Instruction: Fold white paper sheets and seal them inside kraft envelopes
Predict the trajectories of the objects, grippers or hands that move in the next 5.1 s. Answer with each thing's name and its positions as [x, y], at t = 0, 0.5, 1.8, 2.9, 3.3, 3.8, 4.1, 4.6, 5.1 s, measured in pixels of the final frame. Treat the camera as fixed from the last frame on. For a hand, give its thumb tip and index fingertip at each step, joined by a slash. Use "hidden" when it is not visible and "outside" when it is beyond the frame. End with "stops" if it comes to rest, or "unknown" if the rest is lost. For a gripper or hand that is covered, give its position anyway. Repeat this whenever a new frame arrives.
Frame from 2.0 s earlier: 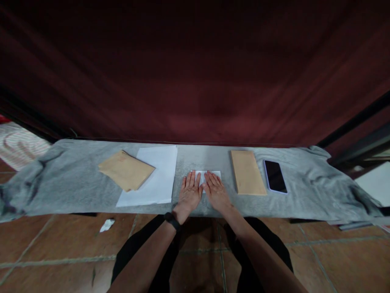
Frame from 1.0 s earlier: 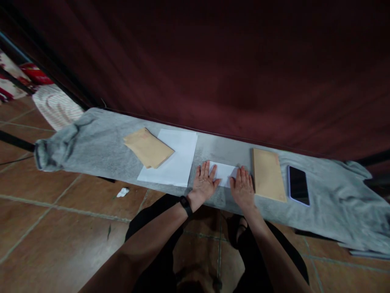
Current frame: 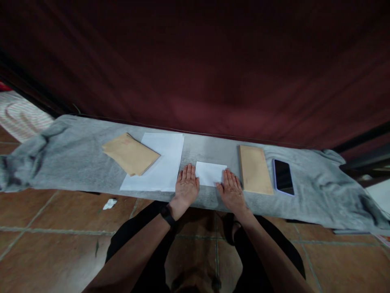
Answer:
left hand: [197, 179]/[193, 167] [198, 172]/[196, 163] [198, 174]/[195, 156] [221, 199]/[219, 181] [220, 201]/[218, 183] [218, 196]/[215, 180] [212, 184]/[209, 171] [204, 180]/[199, 166] [208, 187]/[210, 172]
right hand: [219, 185]/[225, 171] [213, 187]/[222, 172] [227, 175]/[228, 170] [221, 178]/[220, 173] [213, 180]/[210, 171] [217, 180]/[217, 169] [217, 181]/[218, 168] [220, 181]/[223, 169] [214, 190]/[214, 175]

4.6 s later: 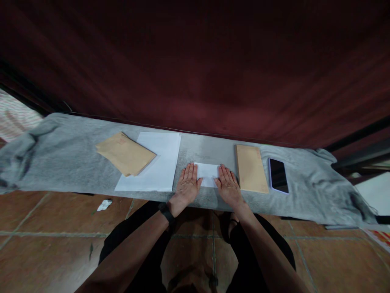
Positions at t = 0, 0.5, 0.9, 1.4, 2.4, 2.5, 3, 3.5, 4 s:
left hand: [200, 179]/[196, 166] [205, 186]/[207, 171] [207, 190]/[210, 176] [208, 191]/[209, 177] [203, 194]/[199, 179] [203, 192]/[201, 178] [213, 185]/[216, 174] [210, 187]/[214, 174] [210, 186]/[212, 173]
right hand: [217, 180]/[219, 168] [211, 189]/[210, 175] [210, 192]/[210, 179] [210, 193]/[212, 179] [214, 198]/[220, 182] [214, 198]/[220, 183] [217, 195]/[218, 181] [209, 188]/[208, 175] [212, 183]/[213, 172]

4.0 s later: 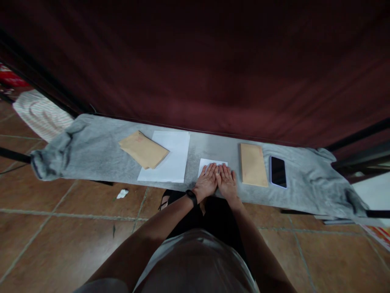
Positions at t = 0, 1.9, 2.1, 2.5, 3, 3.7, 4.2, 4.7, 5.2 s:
folded white paper: [213, 169] [213, 169] [213, 168] [221, 160] [216, 170] stops
kraft envelope: [143, 150] [143, 150] [143, 150] [143, 150] [143, 150] [143, 150] [143, 150] [146, 148] [184, 169]
left hand: [216, 179]/[218, 168] [205, 168]/[204, 161] [206, 168]/[204, 162] [207, 164]/[205, 161] [203, 173]/[201, 157] [210, 183]/[207, 169] [160, 163]/[153, 153] [147, 161]/[152, 155] [197, 195]/[200, 180]
right hand: [218, 177]/[219, 167] [220, 176]/[226, 167] [216, 179]/[222, 167] [225, 166]/[218, 163] [229, 173]/[232, 168] [227, 178]/[226, 171] [226, 179]/[226, 173] [220, 177]/[222, 170] [199, 179]/[196, 179]

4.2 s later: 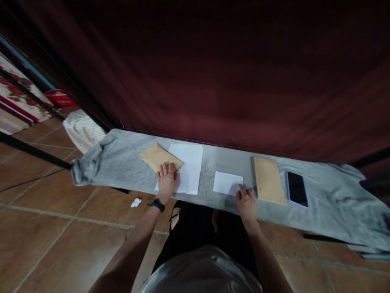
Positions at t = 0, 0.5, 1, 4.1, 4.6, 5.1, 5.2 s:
kraft envelope: [161, 160] [164, 159] [198, 181] [221, 235] [218, 224] [208, 201] [202, 192]
left hand: [176, 173]/[171, 164] [166, 172]/[170, 166] [212, 207]/[215, 193] [206, 242]/[223, 217] [206, 230]/[226, 211] [206, 213]/[221, 193] [202, 204]/[212, 181]
right hand: [240, 193]/[240, 186] [234, 190]/[236, 183] [214, 191]/[210, 191] unknown

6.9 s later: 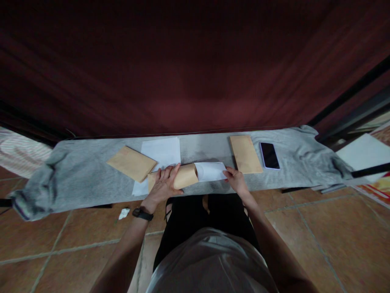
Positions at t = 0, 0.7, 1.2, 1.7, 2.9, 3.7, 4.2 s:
kraft envelope: [174, 178] [184, 178] [188, 179] [191, 176] [208, 161] [204, 158] [203, 158]
left hand: [181, 190]/[179, 165] [191, 192]/[189, 165] [195, 193]/[195, 166] [195, 190]/[198, 165] [210, 177]/[205, 173] [198, 178]/[198, 167] [196, 180]/[205, 176]
right hand: [224, 172]/[221, 173] [212, 176]/[210, 182] [210, 179]/[207, 180] [212, 177]/[213, 175] [221, 170]/[223, 174] [215, 178]/[211, 171] [213, 177]/[210, 171]

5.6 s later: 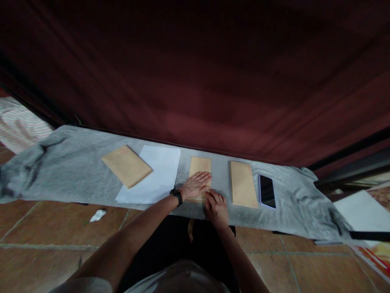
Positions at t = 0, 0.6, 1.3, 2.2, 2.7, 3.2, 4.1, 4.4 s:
left hand: [208, 188]/[212, 179] [202, 220]/[207, 200] [200, 223]/[206, 202] [198, 212]/[203, 201] [192, 199]/[197, 197] [191, 202]/[198, 198] [199, 213]/[201, 198] [198, 205]/[200, 192]
right hand: [208, 201]/[204, 194] [210, 202]/[207, 197] [203, 184]/[200, 175] [204, 207]/[201, 195] [208, 199]/[204, 198] [199, 207]/[195, 199] [206, 212]/[204, 199] [205, 211]/[204, 199]

